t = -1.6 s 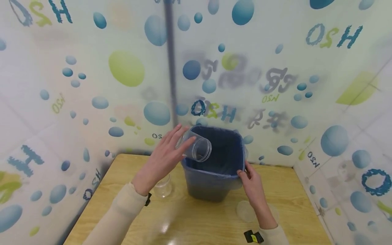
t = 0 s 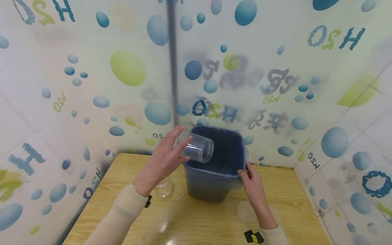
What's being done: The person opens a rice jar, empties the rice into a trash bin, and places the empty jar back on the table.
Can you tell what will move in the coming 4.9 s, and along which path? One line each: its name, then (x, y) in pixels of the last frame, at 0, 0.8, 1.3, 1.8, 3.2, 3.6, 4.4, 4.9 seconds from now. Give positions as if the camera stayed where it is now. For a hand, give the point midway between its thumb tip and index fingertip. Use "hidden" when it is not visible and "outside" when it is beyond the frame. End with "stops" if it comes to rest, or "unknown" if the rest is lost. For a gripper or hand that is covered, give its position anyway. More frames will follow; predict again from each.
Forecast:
clear plastic rice jar: (196, 148) (191, 148) (183, 151) (170, 161) (163, 190) (164, 198) (163, 206) (164, 208)
left hand: (186, 149) (180, 148) (174, 153) (166, 163) (163, 190) (163, 199) (161, 207) (161, 208)

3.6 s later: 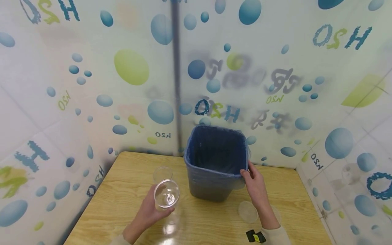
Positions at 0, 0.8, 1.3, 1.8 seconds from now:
clear plastic rice jar: (166, 197) (166, 205) stops
left hand: (166, 198) (163, 205) (163, 206) unknown

